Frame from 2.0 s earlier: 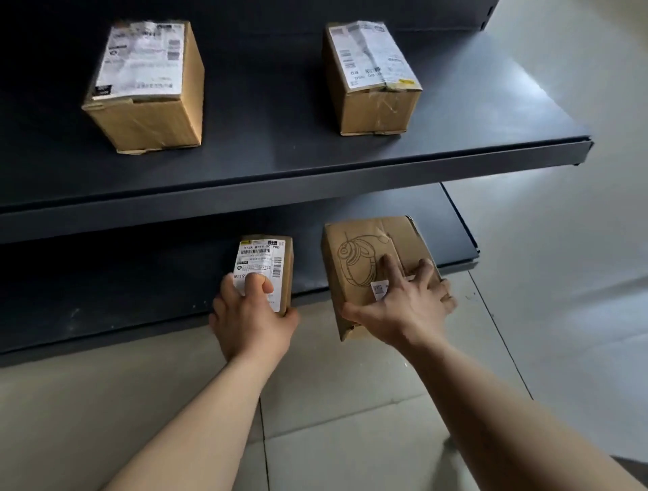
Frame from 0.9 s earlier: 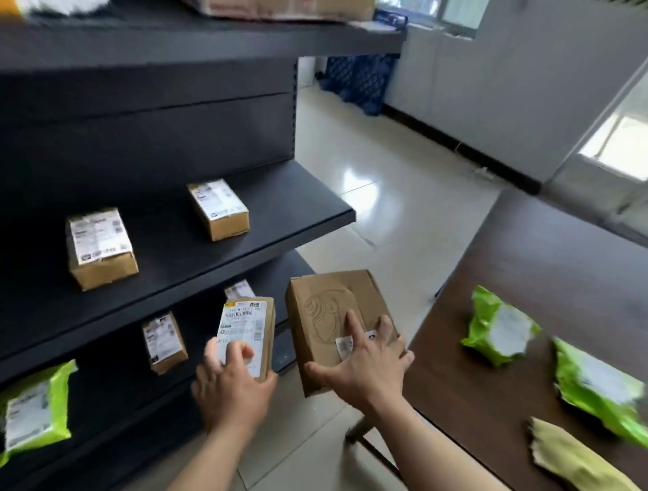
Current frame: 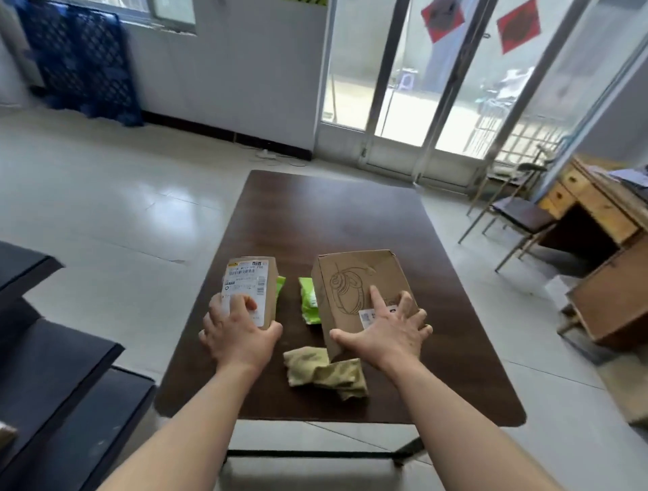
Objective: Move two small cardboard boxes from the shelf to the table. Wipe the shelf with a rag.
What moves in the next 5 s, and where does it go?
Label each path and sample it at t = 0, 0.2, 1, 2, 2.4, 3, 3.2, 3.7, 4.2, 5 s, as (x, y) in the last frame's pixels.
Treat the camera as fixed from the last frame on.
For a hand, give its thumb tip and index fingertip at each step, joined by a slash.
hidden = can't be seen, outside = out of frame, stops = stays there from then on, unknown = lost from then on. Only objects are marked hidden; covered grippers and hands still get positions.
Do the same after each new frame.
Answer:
small narrow cardboard box with white label: (248, 292) (329, 279) (385, 295) (385, 298) (385, 298) (385, 298) (385, 298) hidden hidden hidden
wider cardboard box with printed drawing: (364, 299) (433, 284) (462, 292) (447, 297) (447, 297) (447, 297) (447, 297) hidden hidden hidden
yellow-green rag: (325, 372) (325, 372) (325, 372) (335, 368) (337, 363) (269, 319) (207, 346) outside outside hidden
left hand: (275, 323)/(251, 309) (351, 305)/(331, 292) (405, 316)/(388, 303) (313, 366)/(294, 360) (307, 359)/(304, 357) (245, 339)/(235, 319) (147, 362)/(153, 362) outside outside unknown
right hand: (331, 331)/(374, 286) (400, 312)/(433, 278) (431, 317)/(455, 297) (359, 355)/(355, 346) (354, 351)/(353, 352) (296, 301)/(281, 301) (230, 320)/(221, 318) outside outside unknown

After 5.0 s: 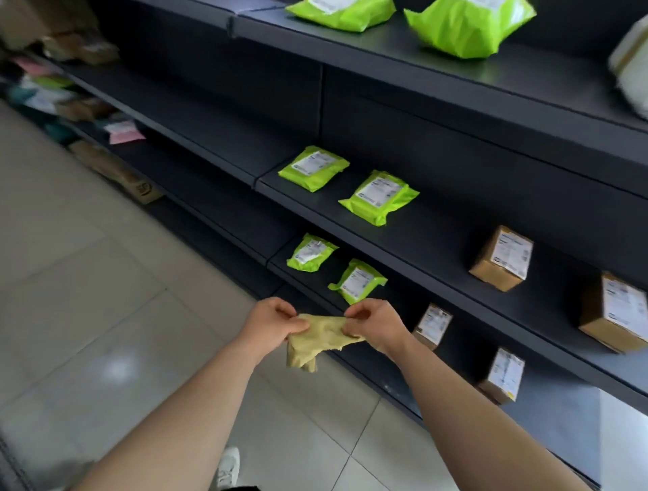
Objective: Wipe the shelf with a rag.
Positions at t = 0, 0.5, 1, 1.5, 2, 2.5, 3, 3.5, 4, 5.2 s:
yellow-green rag: (319, 337) (250, 298) (269, 295) (285, 310) (311, 318) (305, 309) (285, 301) (287, 305) (293, 285) (284, 302)
left hand: (308, 324)/(297, 317) (237, 302)/(237, 288) (257, 291)/(262, 287) (275, 309)/(281, 303) (299, 318)/(304, 310) (276, 301)/(279, 292) (268, 299)/(270, 291) (267, 295)/(269, 287) stops
right hand: (345, 330)/(344, 320) (278, 304)/(274, 298) (296, 301)/(293, 297) (304, 322)/(297, 315) (322, 318)/(326, 318) (299, 314)/(306, 304) (282, 310)/(279, 299) (286, 314)/(283, 304) (293, 295)/(289, 282) (279, 310)/(278, 304)

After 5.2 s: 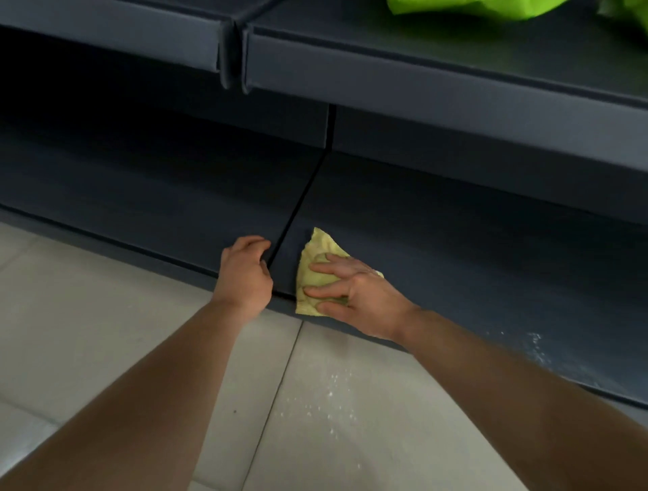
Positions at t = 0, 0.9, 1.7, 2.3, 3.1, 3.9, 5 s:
yellow-green rag: (326, 273) (455, 261) (509, 267) (534, 326) outside (632, 292) (578, 350)
left hand: (257, 260)/(265, 240) (317, 272)/(316, 247) (363, 274)/(360, 251) (372, 298)/(374, 260) (467, 314)/(463, 285) (470, 320)/(463, 290) (489, 331)/(490, 292)
right hand: (317, 304)/(305, 288) (441, 288)/(427, 259) (477, 275)/(472, 251) (504, 350)/(491, 313) (631, 364)/(618, 326) (598, 308)/(590, 272) (556, 382)/(537, 336)

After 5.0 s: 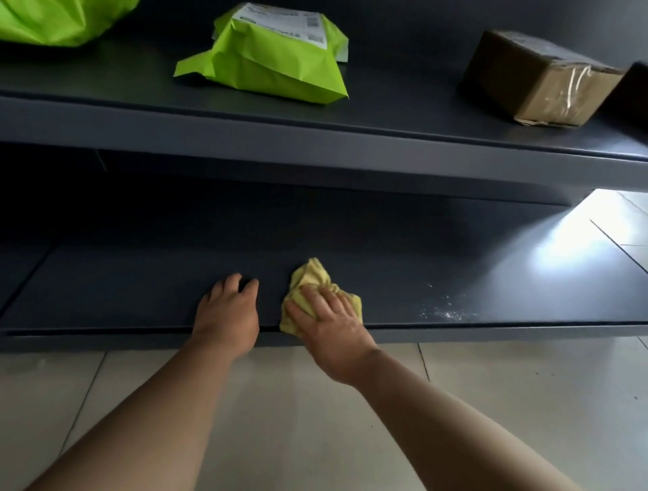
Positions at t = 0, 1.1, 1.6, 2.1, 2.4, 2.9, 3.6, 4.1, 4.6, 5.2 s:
yellow-green rag: (317, 298) (396, 281) (470, 285) (448, 261) (384, 241) (456, 241) (432, 282) (550, 294) (481, 257) (485, 240)
left hand: (251, 304)/(253, 270) (320, 295)/(315, 270) (343, 301)/(343, 274) (347, 293)/(344, 266) (352, 283)/(348, 257) (351, 284)/(346, 258) (375, 295)/(375, 264) (421, 299)/(425, 270) (436, 287)/(436, 260) (446, 279)/(445, 254)
right hand: (304, 328)/(288, 296) (367, 302)/(365, 275) (447, 299)/(440, 279) (430, 281)/(422, 256) (368, 264)/(358, 242) (426, 255)/(425, 233) (419, 317)/(406, 286) (529, 316)/(524, 288) (480, 284)/(459, 259) (481, 263)/(462, 238)

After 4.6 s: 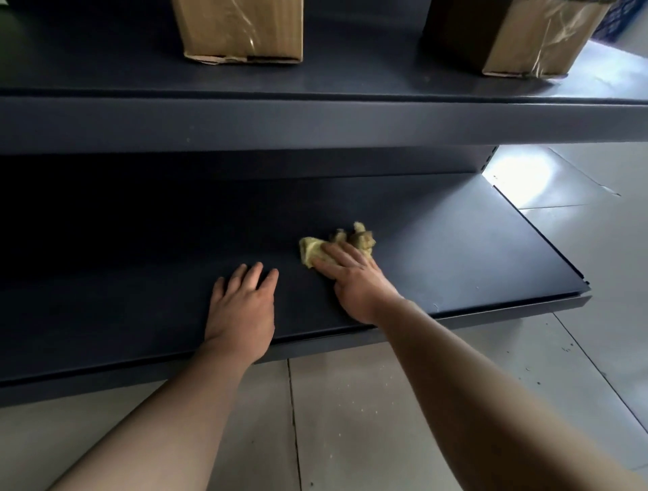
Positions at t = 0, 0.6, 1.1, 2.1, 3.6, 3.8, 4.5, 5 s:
yellow-green rag: (337, 247) (351, 225) (405, 243) (414, 286) (482, 228) (523, 236) (555, 243) (566, 288)
left hand: (269, 293)/(274, 258) (293, 279)/(296, 249) (293, 283)/(296, 248) (298, 295)/(306, 266) (429, 268)/(415, 237) (430, 268)/(417, 236) (428, 266)/(417, 236) (406, 283)/(388, 247)
right hand: (337, 280)/(313, 252) (347, 253)/(325, 225) (384, 278)/(372, 238) (401, 333)/(391, 292) (467, 251)/(454, 226) (493, 254)/(489, 228) (524, 252)/(524, 232) (518, 288)/(527, 268)

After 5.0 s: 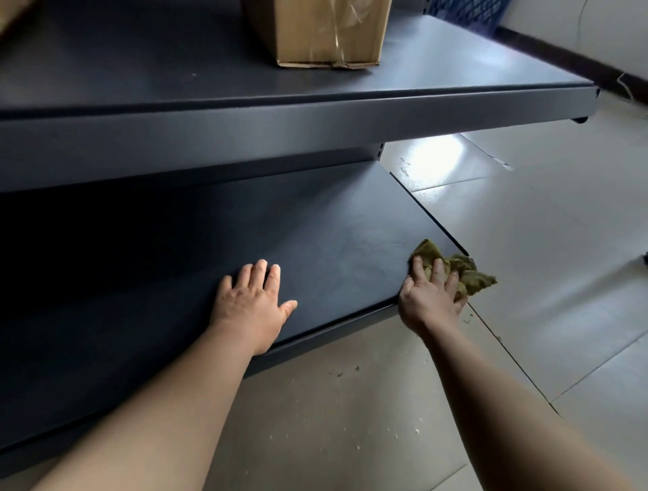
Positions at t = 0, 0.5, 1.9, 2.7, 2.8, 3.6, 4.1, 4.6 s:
yellow-green rag: (451, 271) (343, 251) (144, 365) outside hidden hidden hidden hidden
left hand: (295, 296)/(275, 257) (186, 344)/(161, 298) (43, 399)/(58, 365) unknown
right hand: (411, 278)/(419, 255) (303, 276)/(304, 248) (137, 414)/(127, 391) outside unknown

